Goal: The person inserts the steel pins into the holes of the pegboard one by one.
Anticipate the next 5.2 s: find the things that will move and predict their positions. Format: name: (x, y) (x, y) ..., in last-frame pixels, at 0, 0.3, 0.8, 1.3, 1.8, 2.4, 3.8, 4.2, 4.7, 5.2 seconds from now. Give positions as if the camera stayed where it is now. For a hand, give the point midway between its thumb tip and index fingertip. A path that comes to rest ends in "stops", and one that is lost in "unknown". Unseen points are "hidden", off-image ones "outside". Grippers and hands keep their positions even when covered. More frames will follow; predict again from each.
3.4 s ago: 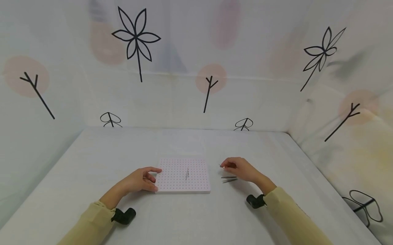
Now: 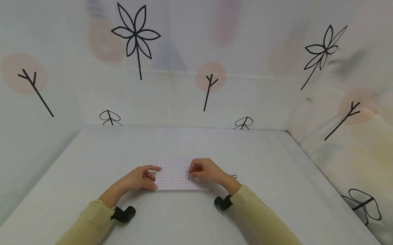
thin steel pin: hidden hidden hidden hidden hidden hidden (227, 175) (226, 167) (219, 168) (211, 170)
right hand: (195, 175) (194, 177) (201, 178) (211, 178) (221, 177) (230, 176) (232, 177) (232, 169) (225, 168) (217, 169)

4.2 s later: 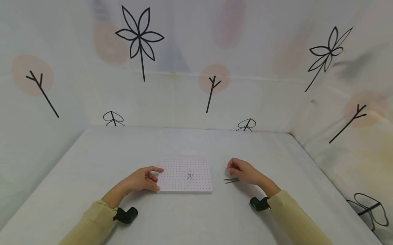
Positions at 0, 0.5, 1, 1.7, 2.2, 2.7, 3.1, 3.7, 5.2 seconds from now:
thin steel pin: (228, 169) (222, 170) (214, 171) (203, 172) (197, 174) stops
right hand: (234, 171) (228, 170) (220, 170) (210, 172) (204, 174) (201, 173) (199, 175) (206, 175) (229, 178)

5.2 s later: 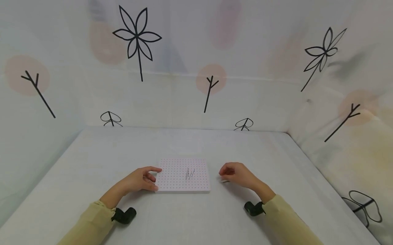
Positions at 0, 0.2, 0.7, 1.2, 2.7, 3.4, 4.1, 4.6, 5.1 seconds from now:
thin steel pin: hidden hidden hidden (229, 178) (230, 171) (222, 170) (213, 170) (207, 171) (202, 171)
right hand: (227, 177) (229, 178) (234, 178) (234, 180) (234, 174) (227, 171) (218, 170) (213, 170) (208, 172)

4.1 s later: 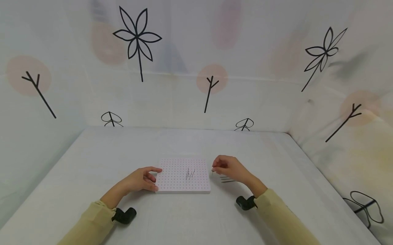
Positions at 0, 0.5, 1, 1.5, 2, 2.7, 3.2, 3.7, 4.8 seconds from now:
thin steel pin: (213, 170) (207, 171) (202, 171) (198, 173) (195, 174) stops
right hand: (219, 170) (213, 171) (208, 172) (203, 173) (200, 176) (201, 178) (199, 178) (202, 178) (219, 178)

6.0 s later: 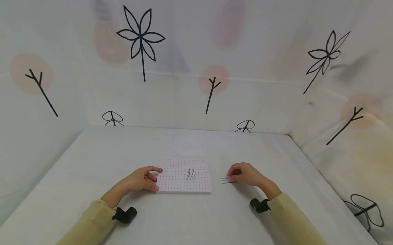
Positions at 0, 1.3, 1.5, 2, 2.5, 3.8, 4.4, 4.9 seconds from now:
thin steel pin: (227, 178) (227, 175) (225, 172) (220, 170) (215, 171) (201, 173) (198, 174) (197, 174)
right hand: (235, 178) (232, 177) (230, 175) (226, 172) (221, 171) (208, 172) (203, 173) (204, 176)

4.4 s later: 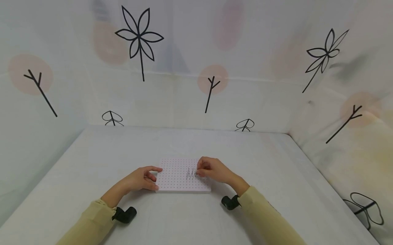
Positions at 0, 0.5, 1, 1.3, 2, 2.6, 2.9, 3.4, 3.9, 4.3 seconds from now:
thin steel pin: (227, 179) (227, 179) (227, 179) (227, 179) (227, 179) (227, 179) (227, 179) (227, 179) (224, 169) (218, 171)
right hand: (202, 172) (203, 175) (209, 176) (214, 177) (229, 177) (235, 179) (234, 181) (234, 180) (230, 171) (224, 170)

